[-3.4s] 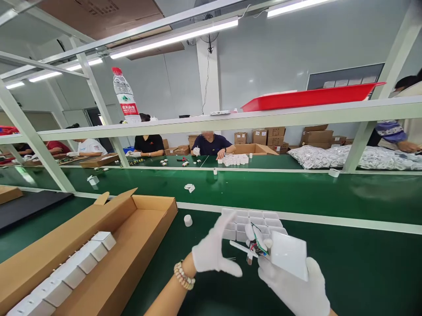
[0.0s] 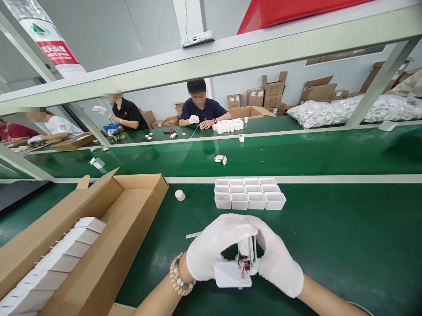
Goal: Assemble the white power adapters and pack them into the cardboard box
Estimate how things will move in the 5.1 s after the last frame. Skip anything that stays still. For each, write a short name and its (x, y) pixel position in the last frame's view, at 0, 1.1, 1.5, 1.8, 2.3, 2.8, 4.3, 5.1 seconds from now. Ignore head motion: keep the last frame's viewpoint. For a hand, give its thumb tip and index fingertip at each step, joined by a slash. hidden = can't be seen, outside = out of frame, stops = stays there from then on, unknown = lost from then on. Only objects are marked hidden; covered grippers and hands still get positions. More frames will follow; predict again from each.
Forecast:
white plastic adapter shell: (251, 248) (254, 238) (251, 240) (251, 239) (255, 241) (254, 253) (253, 237) (252, 240)
circuit board wired to white plug cover: (239, 267) (249, 255) (249, 261) (254, 257) (257, 259) (253, 269) (246, 240) (243, 251)
left hand: (245, 278)/(249, 230) (264, 279)/(255, 218) (263, 272)/(258, 228) (255, 262)/(260, 231) (263, 264)/(261, 226) (265, 272)/(270, 252) (258, 253)/(258, 230) (266, 265)/(258, 237)
right hand: (239, 259)/(240, 221) (240, 259)/(247, 215) (255, 247)/(239, 206) (249, 243)/(237, 217) (252, 243)/(244, 211) (244, 274)/(233, 235) (242, 240)/(241, 222) (251, 236)/(247, 216)

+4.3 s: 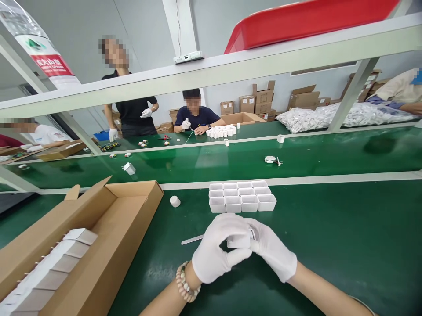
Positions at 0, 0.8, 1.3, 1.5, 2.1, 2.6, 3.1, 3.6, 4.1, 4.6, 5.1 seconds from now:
white plastic adapter shell: (245, 238) (245, 241) (243, 235) (242, 233) (247, 237) (250, 240) (252, 243) (248, 239) stops
circuit board wired to white plug cover: (239, 241) (236, 252) (231, 247) (231, 247) (239, 258) (240, 261) (243, 266) (236, 258) (241, 258) (243, 260) (242, 262)
left hand: (250, 253)/(249, 231) (258, 264)/(249, 237) (242, 240)/(251, 230) (243, 238)/(248, 226) (245, 245)/(242, 247) (247, 246)/(245, 249) (247, 248)/(251, 251) (253, 249)/(259, 243) (250, 241)/(251, 230) (252, 251)/(248, 229) (254, 255)/(256, 233)
right hand: (236, 242)/(235, 225) (243, 237)/(240, 218) (244, 242)/(235, 223) (247, 226)/(241, 217) (252, 232)/(246, 224) (251, 232)/(250, 233) (252, 236)/(240, 216) (241, 238)/(230, 227) (240, 237)/(235, 234) (239, 233)/(237, 236) (243, 238)/(236, 233)

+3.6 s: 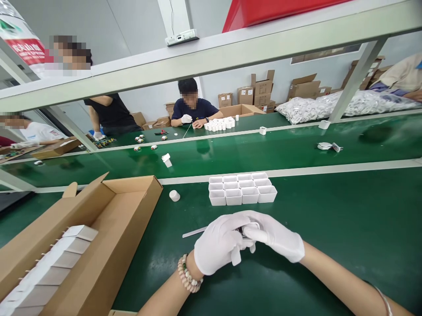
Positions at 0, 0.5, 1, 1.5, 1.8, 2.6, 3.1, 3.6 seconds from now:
white plastic adapter shell: (249, 231) (249, 231) (249, 230) (250, 232) (248, 230) (251, 234) (252, 240) (254, 243)
circuit board wired to white plug cover: (237, 249) (243, 250) (244, 251) (244, 254) (240, 247) (243, 248) (245, 256) (243, 258)
left hand: (254, 241)/(260, 234) (251, 233)/(251, 222) (253, 242)/(249, 221) (255, 246)/(257, 224) (252, 246)/(248, 217) (252, 247)/(252, 221) (256, 252)/(257, 227) (255, 254)/(257, 228)
right hand: (242, 230)/(231, 220) (240, 229)/(236, 226) (240, 225)/(238, 228) (244, 230)/(236, 225) (246, 226)/(232, 222) (257, 217)/(235, 220) (247, 242)/(242, 234) (264, 220)/(238, 224)

